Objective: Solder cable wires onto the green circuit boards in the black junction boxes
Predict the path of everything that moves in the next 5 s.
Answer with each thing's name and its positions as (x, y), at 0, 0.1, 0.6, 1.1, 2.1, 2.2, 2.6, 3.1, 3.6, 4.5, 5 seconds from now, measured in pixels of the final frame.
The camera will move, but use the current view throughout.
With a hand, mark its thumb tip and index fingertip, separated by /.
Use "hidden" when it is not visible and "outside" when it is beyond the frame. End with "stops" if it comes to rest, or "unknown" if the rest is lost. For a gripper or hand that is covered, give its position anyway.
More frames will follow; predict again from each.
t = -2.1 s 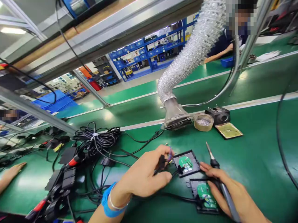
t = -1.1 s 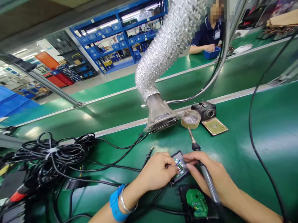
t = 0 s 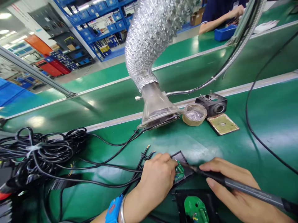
soldering iron: (237, 185) (236, 186) (233, 187) (226, 200) (229, 199) (228, 199) (227, 202) (234, 191) (209, 182) (242, 201) (237, 198)
right hand: (210, 176)/(203, 171) (209, 177)/(202, 172) (210, 178)/(199, 175) (214, 189)/(199, 184) (212, 187)/(197, 179) (212, 187)/(196, 179) (211, 188)/(196, 182) (216, 179)/(205, 166) (196, 171)/(189, 167) (222, 192)/(209, 179) (218, 191)/(205, 181)

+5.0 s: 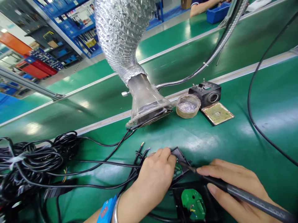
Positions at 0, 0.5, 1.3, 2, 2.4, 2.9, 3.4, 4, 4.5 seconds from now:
soldering iron: (233, 190) (232, 190) (230, 193) (235, 200) (232, 200) (231, 200) (229, 202) (232, 200) (209, 185)
left hand: (166, 162)/(171, 165) (165, 162)/(172, 165) (169, 160)/(170, 164) (171, 160)/(172, 166) (170, 164)/(173, 166) (169, 162)/(170, 168) (171, 162)/(168, 168) (170, 162)/(170, 169) (173, 164)/(171, 170)
right hand: (213, 184)/(200, 175) (213, 184)/(200, 175) (214, 183)/(201, 176) (222, 187)/(209, 177) (217, 191)/(205, 182) (217, 190)/(203, 182) (215, 191)/(200, 182) (216, 186)/(204, 175) (193, 181)/(189, 170)

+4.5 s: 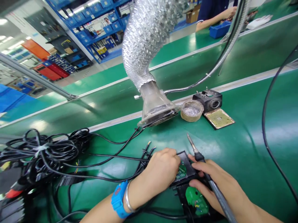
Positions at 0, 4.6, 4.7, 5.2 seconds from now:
soldering iron: (210, 181) hidden (215, 184) outside
black junction box with green circuit board: (182, 168) hidden (177, 168) (176, 164)
black cable with stripped wire ends: hidden hidden (167, 185) (189, 195)

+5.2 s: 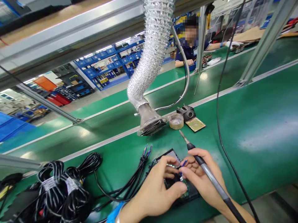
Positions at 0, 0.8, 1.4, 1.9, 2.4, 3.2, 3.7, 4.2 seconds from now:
soldering iron: (208, 173) (219, 186) (224, 194) (219, 194) (214, 202) (209, 191) (209, 192) (224, 200)
black cable with stripped wire ends: (171, 170) (171, 190) stops
left hand: (180, 186)/(177, 170) (182, 181)/(183, 187) (179, 182)/(181, 186) (179, 181)/(182, 185) (179, 182)/(182, 186) (180, 183)/(182, 186) (179, 185)/(183, 190) (179, 183)/(185, 186)
right hand: (185, 168)/(191, 154) (202, 182)/(199, 171) (220, 195)/(207, 184) (217, 198)/(205, 190) (215, 202)/(202, 196) (199, 187)/(190, 178) (197, 186)/(189, 178) (222, 202)/(209, 192)

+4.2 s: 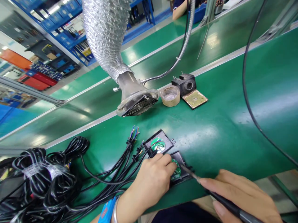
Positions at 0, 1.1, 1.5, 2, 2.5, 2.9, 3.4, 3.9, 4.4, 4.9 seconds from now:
soldering iron: (223, 201) (205, 201) (217, 150) (229, 98) (199, 87) (199, 89) stops
black junction box with green circuit board: (177, 168) (177, 168) (177, 168) (177, 168) (177, 168) (177, 168) (175, 168) (155, 178) (161, 177) (159, 178)
black cable with stripped wire ends: (160, 174) (160, 173) (160, 173) (162, 173) (152, 188) hidden hidden hidden hidden hidden
thin black cable: hidden hidden hidden hidden (141, 186) (153, 164) (159, 182) (160, 206) (156, 200) (154, 201)
left hand: (168, 167)/(175, 168) (170, 167)/(175, 172) (168, 167)/(171, 174) (169, 170)/(172, 174) (148, 198)/(148, 183) (144, 176)/(152, 168) (177, 187)/(164, 165) (145, 196)/(145, 172) (150, 197)/(153, 178) (148, 195)/(150, 179)
right hand: (218, 194)/(203, 183) (209, 200)/(196, 195) unknown

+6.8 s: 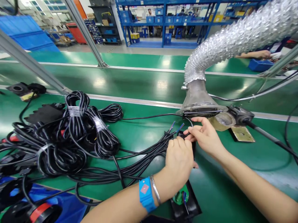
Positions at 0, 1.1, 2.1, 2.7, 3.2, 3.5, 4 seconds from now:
black junction box with green circuit board: (187, 147) (176, 145) (174, 145) (171, 147) (174, 149) (174, 147) (171, 143)
thin black coiled cable: (179, 115) (181, 125) (183, 127) (185, 122) stops
left hand: (200, 166)/(184, 146) (170, 156)/(174, 147) (173, 157)/(180, 145) (161, 154)/(163, 148) (146, 134)/(146, 124) (175, 158)/(169, 149) (169, 148)/(167, 146)
right hand: (187, 127)/(191, 122) (192, 144)/(193, 149) (190, 144)/(185, 144) (176, 146)/(171, 145) (180, 153)/(174, 153) (174, 146)/(172, 149) (171, 145)/(169, 147)

